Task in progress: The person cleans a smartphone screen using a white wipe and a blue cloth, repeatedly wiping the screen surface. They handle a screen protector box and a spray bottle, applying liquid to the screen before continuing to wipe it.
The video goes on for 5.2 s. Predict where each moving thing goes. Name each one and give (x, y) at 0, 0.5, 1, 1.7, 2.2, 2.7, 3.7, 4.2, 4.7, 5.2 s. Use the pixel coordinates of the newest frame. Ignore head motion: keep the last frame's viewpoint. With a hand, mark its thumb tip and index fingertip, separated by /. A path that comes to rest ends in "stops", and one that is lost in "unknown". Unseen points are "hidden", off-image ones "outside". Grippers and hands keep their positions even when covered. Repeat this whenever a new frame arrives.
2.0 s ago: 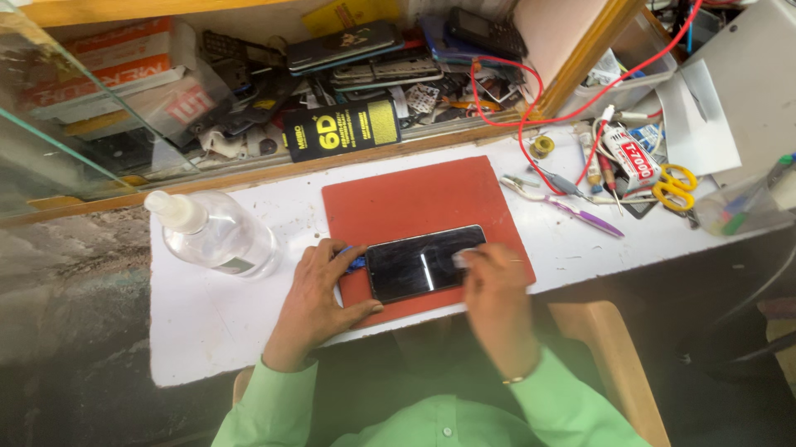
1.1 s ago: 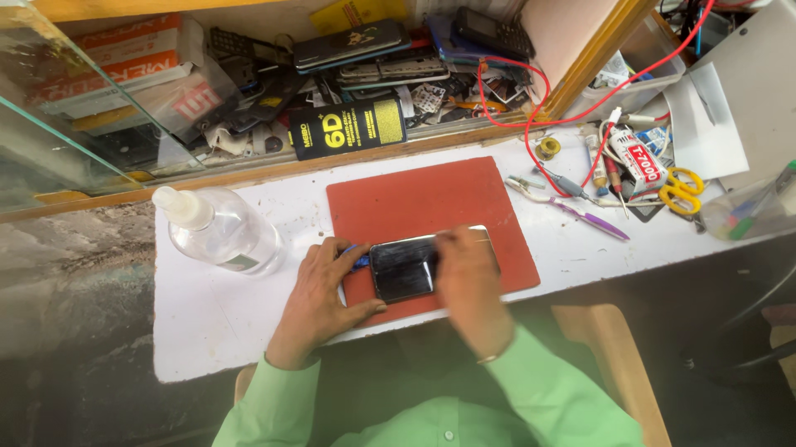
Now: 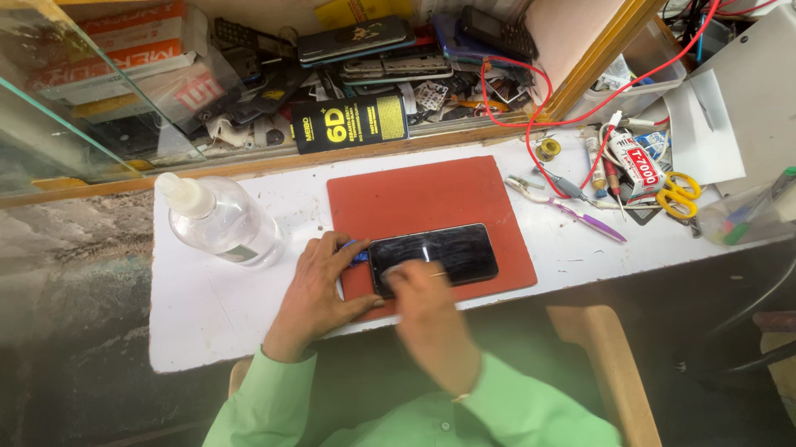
white wipe: (393, 276) (454, 264) (697, 206) stops
small blue cloth: (357, 253) (355, 254) (350, 253) (353, 255) (353, 254) (342, 249) (249, 326) (328, 264) (361, 265) (362, 262)
clear spray bottle: (220, 220) (220, 220) (220, 220) (220, 220) (220, 220) (220, 220) (231, 216) (409, 349) (401, 348) (402, 345)
left hand: (379, 303)/(367, 241) (375, 302)/(363, 242) (372, 304)/(359, 243) (373, 306)/(361, 244) (370, 305)/(362, 245) (362, 293)/(359, 256) (254, 332)/(233, 312) (323, 265)/(321, 249) (355, 271)/(355, 250) (358, 268)/(356, 245)
right hand: (413, 284)/(404, 269) (481, 289)/(461, 279) (481, 261)/(508, 197) (379, 273)/(414, 194) (339, 278)/(376, 198) (357, 341)/(345, 256) (217, 191)/(214, 140) (400, 312)/(401, 263) (374, 298)/(371, 262) (378, 299)/(374, 264)

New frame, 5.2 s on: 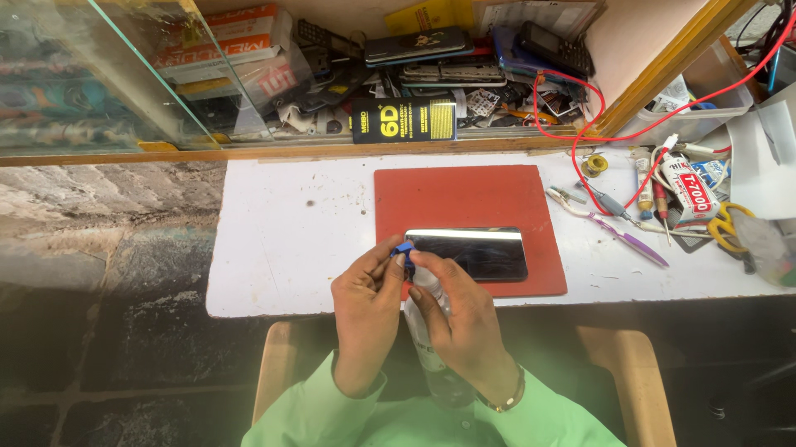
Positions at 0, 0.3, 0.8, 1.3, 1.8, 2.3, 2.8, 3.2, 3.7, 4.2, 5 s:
small blue cloth: (404, 253) (415, 259) (375, 253) (380, 257) (379, 258) (396, 288) (463, 308) (509, 297) (514, 263) (491, 237) (464, 238)
clear spray bottle: (434, 335) (444, 337) (519, 361) (505, 360) (578, 329) outside (779, 257) stops
left hand: (400, 259)/(401, 237) (410, 263)/(412, 243) (366, 261)/(365, 244) (370, 261)/(370, 244) (369, 264)/(370, 247) (385, 288)/(386, 280) (447, 308)/(444, 304) (471, 312)/(463, 309) (425, 311)/(415, 238) (426, 306)/(411, 236) (422, 301)/(411, 232)
right hand: (416, 289)/(416, 255) (424, 286)/(426, 251) (493, 287)/(499, 257) (465, 287)/(466, 258) (587, 271)/(606, 238) outside outside (523, 302)/(521, 285) (475, 324)/(513, 275) (434, 289)/(490, 235) (423, 298)/(472, 238)

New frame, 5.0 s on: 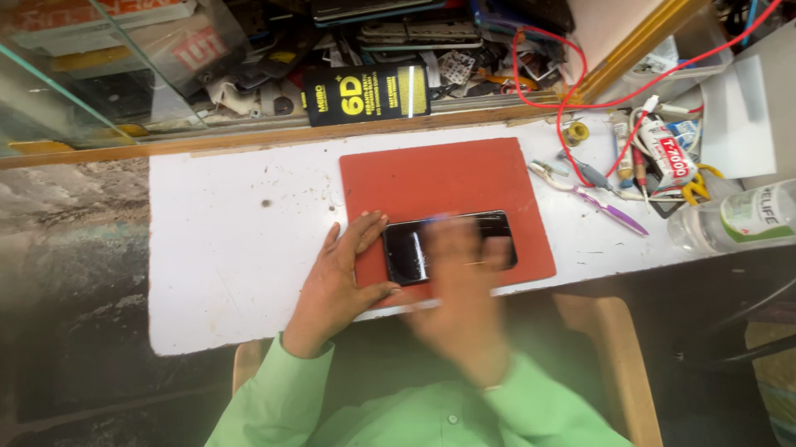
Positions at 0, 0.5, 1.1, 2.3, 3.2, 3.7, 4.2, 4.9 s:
small blue cloth: (437, 220) (392, 241) (387, 261) (453, 254) (383, 225) (472, 230) (494, 237) (384, 223)
left hand: (396, 289)/(377, 217) (386, 291)/(372, 215) (385, 284)/(371, 211) (392, 288)/(368, 213) (386, 279)/(366, 211) (390, 285)/(370, 211) (387, 284)/(370, 211) (382, 281)/(368, 210)
right hand: (398, 290)/(445, 219) (358, 338)/(400, 257) (367, 348)/(408, 263) (411, 331)/(460, 261) (373, 308)/(412, 229) (412, 299)/(464, 228) (424, 305)/(485, 240) (355, 319)/(389, 243)

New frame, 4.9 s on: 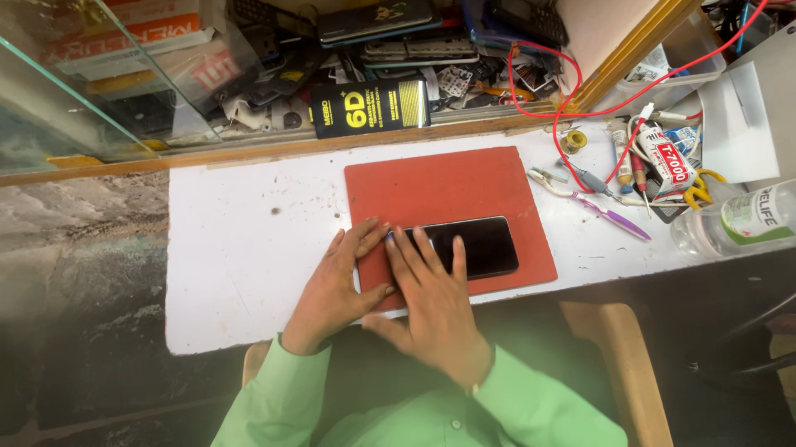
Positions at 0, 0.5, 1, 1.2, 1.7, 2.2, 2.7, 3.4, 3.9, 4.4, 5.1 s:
small blue cloth: (391, 233) (390, 231) (454, 219) (478, 215) (506, 261) (500, 240) (409, 238) (494, 228) (436, 238) (409, 251) (410, 265)
left hand: (389, 290)/(375, 220) (391, 291)/(372, 217) (401, 296)/(371, 220) (399, 296)/(373, 222) (399, 295)/(373, 220) (398, 297)/(372, 223) (397, 293)/(372, 220) (410, 283)/(394, 218) (420, 282)/(401, 217) (401, 286)/(386, 213) (403, 281)/(389, 205)
right hand: (363, 327)/(395, 252) (372, 315)/(406, 243) (404, 281)/(449, 220) (417, 270)/(474, 204) (470, 316)/(517, 254) (437, 309)/(482, 239) (384, 332)/(424, 247) (463, 299)/(500, 242) (414, 313)/(451, 237) (382, 336)/(415, 248) (391, 346)/(437, 263)

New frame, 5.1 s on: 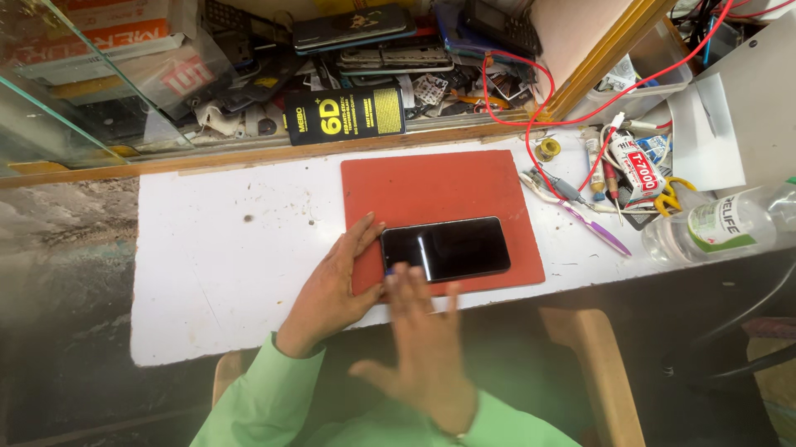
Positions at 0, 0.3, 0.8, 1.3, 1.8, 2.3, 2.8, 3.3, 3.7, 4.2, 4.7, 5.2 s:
small blue cloth: (391, 272) (461, 261) (395, 258) (386, 243) (405, 227) (442, 228) (380, 254) (385, 248) (412, 230) (380, 224) stops
left hand: (383, 288)/(369, 212) (382, 293)/(368, 214) (381, 294)/(368, 215) (388, 296)/(370, 215) (390, 298)/(368, 214) (349, 250)/(343, 231) (341, 238)/(331, 263) (386, 291)/(378, 220) (389, 292)/(378, 218) (382, 286)/(368, 210) (383, 285)/(369, 206) (396, 289)/(371, 207)
right hand: (370, 354)/(417, 270) (411, 336)/(463, 261) (371, 338)/(415, 260) (361, 333)/(401, 254) (376, 302)/(417, 231) (406, 292)/(449, 231) (360, 344)/(391, 263) (364, 338)/(397, 257) (388, 300)/(425, 229) (357, 309)/(386, 232) (359, 297)/(390, 227) (362, 303)/(402, 233)

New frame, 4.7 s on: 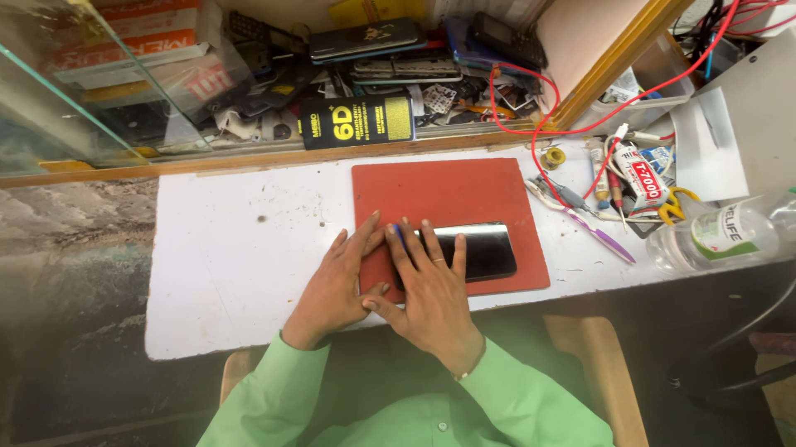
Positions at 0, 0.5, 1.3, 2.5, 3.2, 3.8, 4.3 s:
small blue cloth: (394, 230) (393, 233) (504, 250) (401, 270) (472, 247) (399, 263) (461, 259)
left hand: (390, 290)/(378, 212) (402, 294)/(380, 213) (408, 298)/(379, 216) (384, 288)/(377, 215) stops
right hand: (366, 301)/(398, 234) (369, 307)/(409, 240) (468, 312)/(514, 255) (377, 351)/(421, 271) (417, 314)/(471, 247) (382, 344)/(422, 265) (417, 317)/(463, 247)

